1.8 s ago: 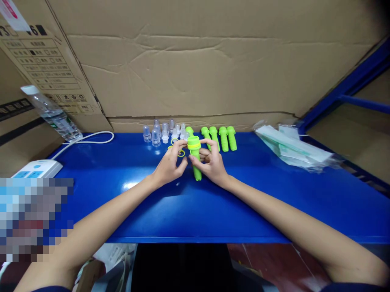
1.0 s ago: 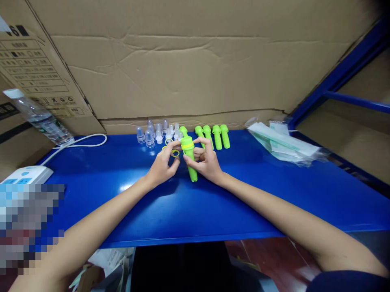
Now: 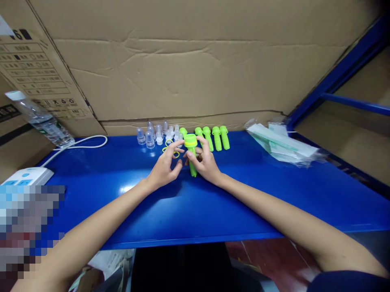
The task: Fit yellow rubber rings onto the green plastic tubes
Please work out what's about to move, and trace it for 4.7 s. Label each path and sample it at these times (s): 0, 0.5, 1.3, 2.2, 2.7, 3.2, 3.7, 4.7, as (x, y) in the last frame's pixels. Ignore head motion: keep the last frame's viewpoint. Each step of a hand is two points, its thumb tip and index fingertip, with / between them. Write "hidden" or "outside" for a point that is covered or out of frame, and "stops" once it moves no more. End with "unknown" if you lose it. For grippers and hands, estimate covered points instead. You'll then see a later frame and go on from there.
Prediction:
left hand: (180, 161)/(186, 141) (180, 161)/(189, 142) (181, 161)/(185, 146) stops
right hand: (187, 153)/(191, 139) (188, 152)/(191, 135) (182, 161)/(192, 147) (182, 161)/(194, 148) (184, 159)/(195, 150) (185, 158)/(190, 146) stops

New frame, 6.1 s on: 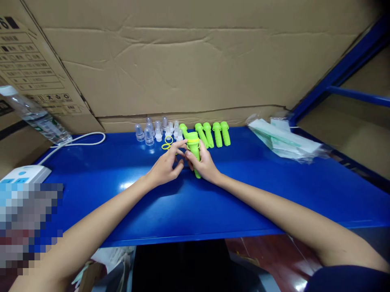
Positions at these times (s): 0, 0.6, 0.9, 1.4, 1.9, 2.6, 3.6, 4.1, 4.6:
right hand: (185, 151)/(186, 142) (185, 151)/(186, 145) (188, 150)/(193, 134) (184, 155)/(194, 145) (184, 151)/(196, 141) (186, 148)/(187, 135) stops

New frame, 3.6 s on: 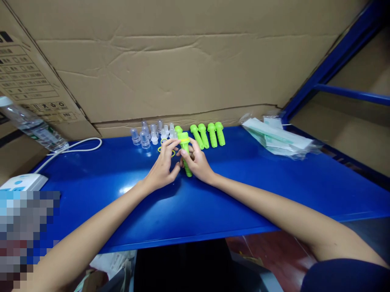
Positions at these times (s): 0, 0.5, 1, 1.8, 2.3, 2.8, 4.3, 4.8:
right hand: (181, 151)/(181, 137) (181, 153)/(181, 140) (180, 152)/(181, 138) (181, 153)/(186, 143) (178, 156)/(188, 146) (179, 155)/(187, 145) (186, 146)/(183, 142) (186, 146)/(184, 143)

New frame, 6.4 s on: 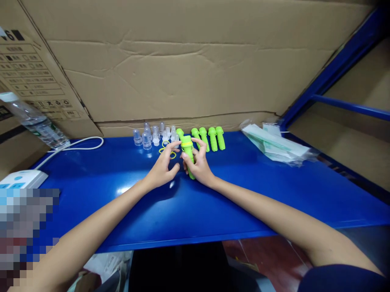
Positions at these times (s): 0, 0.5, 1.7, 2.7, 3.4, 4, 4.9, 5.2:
green plastic tube: (189, 157) (190, 154) (198, 138) (186, 146) (187, 138) stops
yellow rubber ring: (186, 144) (185, 146) (195, 130) (186, 138) (187, 133) stops
green plastic tube: (197, 135) (197, 135) (197, 135) (197, 135) (196, 138) (199, 148) (178, 150) (174, 156)
yellow rubber ring: (172, 155) (172, 155) (172, 155) (170, 159) (172, 155) (170, 153) (160, 145) (156, 142)
left hand: (178, 164)/(183, 143) (177, 165)/(185, 145) (168, 161)/(173, 157) (172, 162)/(170, 163) (171, 157)/(171, 159) (171, 148)/(172, 155) (157, 142)/(159, 142) (158, 141)/(158, 143)
right hand: (182, 155)/(190, 142) (182, 156)/(187, 146) (195, 142)/(200, 136) (189, 157)/(186, 142) (192, 147)/(195, 142) (195, 148)/(199, 148) (184, 161)/(179, 146) (183, 168)/(175, 154)

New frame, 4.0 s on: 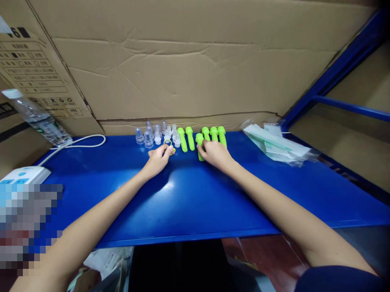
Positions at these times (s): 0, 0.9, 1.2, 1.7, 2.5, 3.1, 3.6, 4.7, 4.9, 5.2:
green plastic tube: (200, 147) (181, 148) (177, 153) (178, 155) (185, 162) (190, 163) (191, 164) (195, 161) stops
yellow rubber ring: (172, 151) (162, 144) (158, 140) (159, 141) (175, 144) (179, 144) (182, 144) (188, 141) stops
left hand: (172, 146)/(174, 153) (159, 140)/(161, 141) (160, 140)/(160, 141) (161, 139)/(162, 137) (177, 149)/(178, 140) (180, 153)/(181, 142) (179, 151)/(182, 143) (183, 159)/(187, 138) stops
right hand: (197, 147)/(200, 147) (186, 160)/(181, 145) (185, 166)/(176, 152) (184, 167)/(176, 153) (180, 167)/(178, 141) (183, 164)/(177, 141) (181, 163)/(180, 145) (184, 157)/(190, 144) stops

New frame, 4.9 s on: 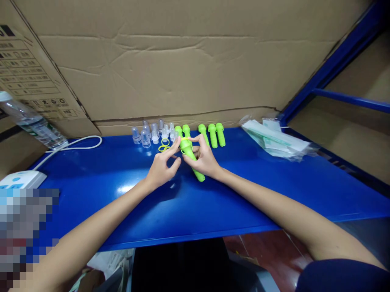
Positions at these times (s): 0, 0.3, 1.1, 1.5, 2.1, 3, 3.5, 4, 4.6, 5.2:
green plastic tube: (192, 160) (192, 160) (193, 160) (195, 152) (192, 157) (193, 160) (194, 159) (192, 161) stops
yellow rubber ring: (185, 140) (185, 140) (186, 140) (190, 135) (187, 139) (189, 146) (190, 145) (187, 147) (188, 147) (187, 144)
left hand: (180, 159)/(184, 138) (180, 160)/(185, 138) (178, 159)/(184, 138) (184, 169)/(196, 148) (178, 158)/(182, 143) (179, 159)/(184, 148) (181, 162)/(186, 147) (180, 161)/(182, 149) (181, 164)/(186, 148) (181, 163)/(182, 145)
right hand: (182, 156)/(188, 143) (181, 156)/(188, 144) (182, 157)/(190, 145) (183, 149)/(197, 138) (182, 154)/(192, 139) (183, 159)/(193, 146) (184, 157)/(194, 146) (183, 160)/(189, 147) (184, 158)/(189, 146) (180, 156)/(191, 142)

